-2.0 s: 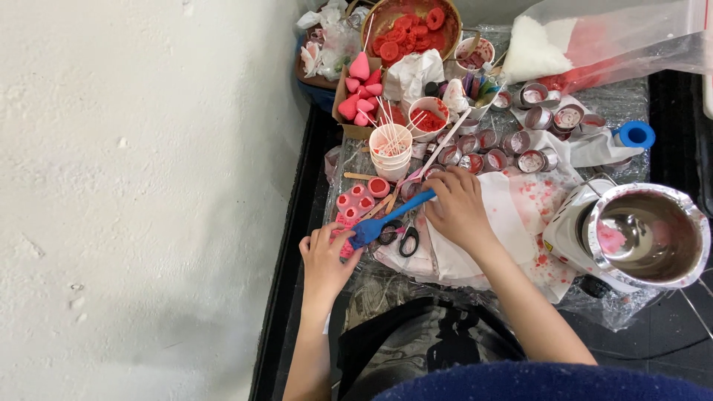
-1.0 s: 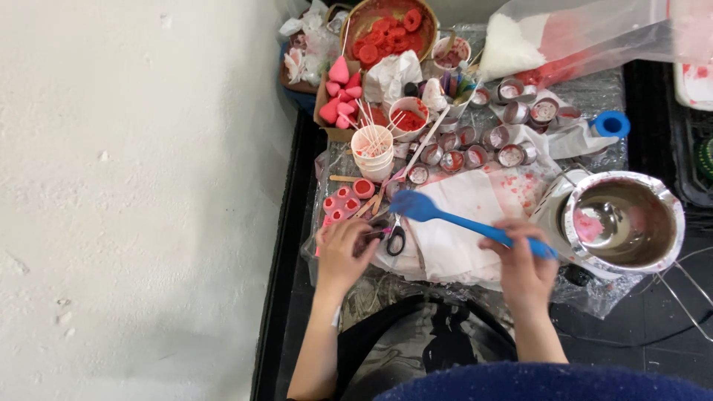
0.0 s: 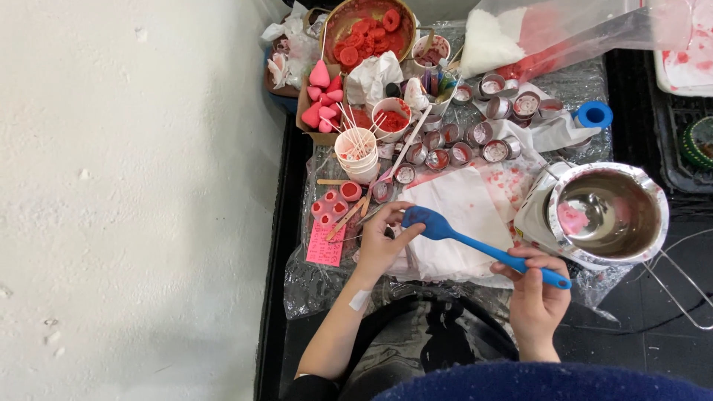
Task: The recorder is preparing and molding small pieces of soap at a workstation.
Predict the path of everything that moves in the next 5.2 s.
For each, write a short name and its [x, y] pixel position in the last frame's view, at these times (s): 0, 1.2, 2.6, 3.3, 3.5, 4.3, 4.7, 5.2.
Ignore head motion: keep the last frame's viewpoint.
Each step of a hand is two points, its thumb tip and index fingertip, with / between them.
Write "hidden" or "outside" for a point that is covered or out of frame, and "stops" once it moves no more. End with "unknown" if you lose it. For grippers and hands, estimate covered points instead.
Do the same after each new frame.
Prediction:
blue silicone spatula: [482, 246] [482, 282] [509, 267] [508, 252] [510, 251] [499, 257] [518, 253] outside
left hand: [422, 228]/[412, 205] [422, 267]/[415, 222] [418, 273]/[416, 223] [432, 267]/[432, 236] [431, 269]/[435, 243] [462, 247]/[470, 237] [484, 235]/[480, 230] [602, 214]/[590, 204]
right hand: [535, 269]/[533, 261] [498, 276]/[485, 280] [511, 261]/[509, 265] [522, 263]/[509, 259] [521, 264]/[518, 254] [514, 262]/[508, 260] [527, 261]/[526, 256] outside

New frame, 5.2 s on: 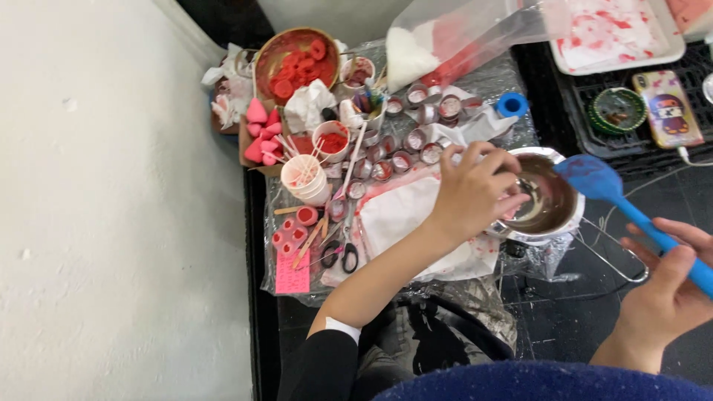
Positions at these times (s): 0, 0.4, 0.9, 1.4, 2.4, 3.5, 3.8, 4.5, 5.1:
blue silicone spatula: [652, 231] [594, 239] [609, 232] [604, 230] [561, 241] [555, 215] [556, 221] [571, 211] [577, 207]
pink soap lump: [504, 203] [504, 203] [503, 189] [495, 192] [479, 196] [504, 214] [518, 197] [512, 214] [514, 208]
left hand: [527, 199]/[515, 192] [501, 214]/[492, 152] [457, 201]/[466, 164] [458, 203]/[463, 175] [456, 211]/[455, 184] [456, 217]/[453, 191] [457, 216]/[451, 193] stops
right hand: [682, 254]/[678, 239] [605, 238]/[627, 238] [618, 225]/[641, 226] [611, 222]/[635, 222] [549, 230]/[574, 235] [572, 207]/[555, 216] [568, 206]/[551, 220] [581, 196]/[558, 211] [590, 190]/[568, 207]

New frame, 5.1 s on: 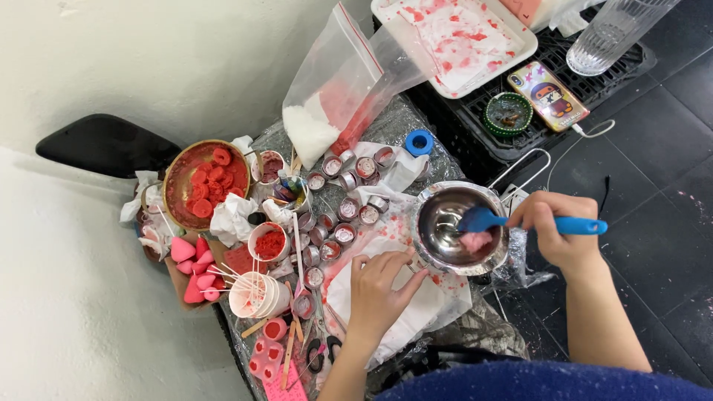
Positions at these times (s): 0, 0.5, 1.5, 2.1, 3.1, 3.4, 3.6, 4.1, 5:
blue silicone spatula: [527, 223] [528, 236] [527, 234] [517, 223] [495, 224] [492, 221] [492, 217] [497, 216] [492, 223]
pink soap lump: [476, 239] [449, 232] [438, 224] [442, 249] [436, 242] [471, 247] [466, 240] [476, 228] [432, 219]
right hand: [530, 205]/[520, 223] [528, 221]/[519, 237] [531, 216]/[523, 235] [515, 202]/[507, 224] [500, 199]/[494, 221] [498, 193]/[491, 218] [493, 192]/[491, 216] [501, 192]/[494, 219] [492, 199]/[490, 224]

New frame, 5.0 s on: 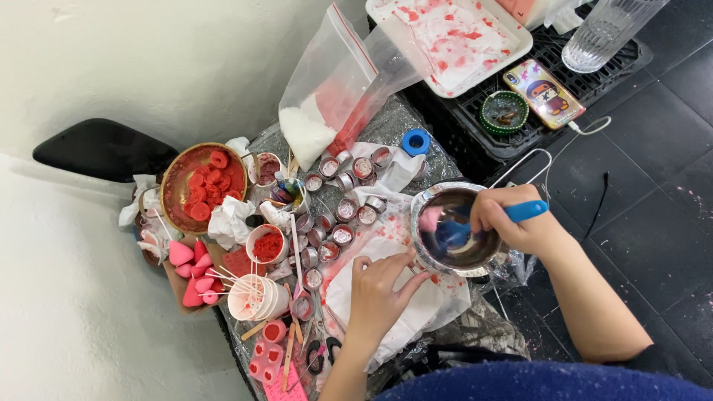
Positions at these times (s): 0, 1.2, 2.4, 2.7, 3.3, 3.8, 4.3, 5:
blue silicone spatula: [490, 222] [499, 215] [510, 230] [509, 226] [522, 205] [536, 230] [514, 239] [522, 236]
pink soap lump: [430, 218] [466, 217] [454, 235] [455, 217] [460, 232] [456, 243] [442, 227] [444, 221]
right hand: [490, 198]/[488, 222] [492, 197]/[494, 221] [493, 230]/[499, 226] [498, 216]/[503, 222] [521, 202]/[526, 198] [528, 216]/[530, 220] [508, 226]/[510, 231] [512, 219]/[512, 229]

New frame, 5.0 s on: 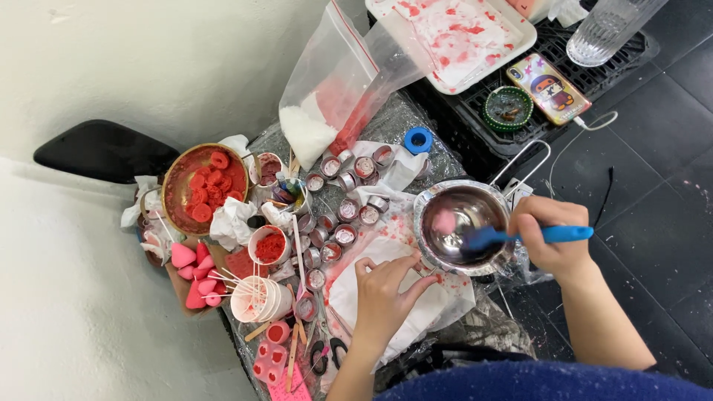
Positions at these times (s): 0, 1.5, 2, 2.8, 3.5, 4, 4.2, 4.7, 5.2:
blue silicone spatula: [522, 236] [509, 223] [517, 227] [495, 215] [504, 211] [497, 221] [490, 211] [500, 203] [519, 205]
pink soap lump: [443, 222] [439, 214] [440, 223] [445, 249] [492, 236] [440, 251] [471, 234] [477, 241] [483, 247]
right hand: [512, 219]/[512, 229] [503, 215]/[509, 219] [506, 212]/[512, 219] [490, 195]/[489, 205] [492, 194]/[492, 209] [491, 199]/[491, 213] [485, 194]/[485, 204] [487, 189]/[488, 203] [507, 187]/[505, 199]

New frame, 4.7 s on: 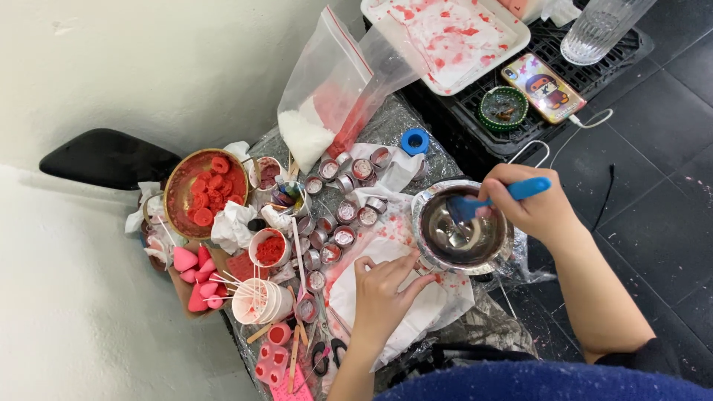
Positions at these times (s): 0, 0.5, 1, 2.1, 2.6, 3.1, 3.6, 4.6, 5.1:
blue silicone spatula: [497, 199] [516, 200] [490, 222] [492, 213] [512, 223] [516, 203] [561, 210] [529, 228] [484, 225]
pink soap lump: [475, 237] [482, 244] [457, 222] [454, 239] [465, 223] [449, 229] [448, 228] [449, 234] [443, 226]
right hand: [484, 185]/[485, 199] [503, 183]/[502, 195] [475, 215]/[481, 212] [479, 210]/[485, 206] [497, 208]/[502, 214] [506, 196]/[503, 200] [573, 191]/[568, 200] [526, 214]/[523, 217] [462, 225]/[479, 220]

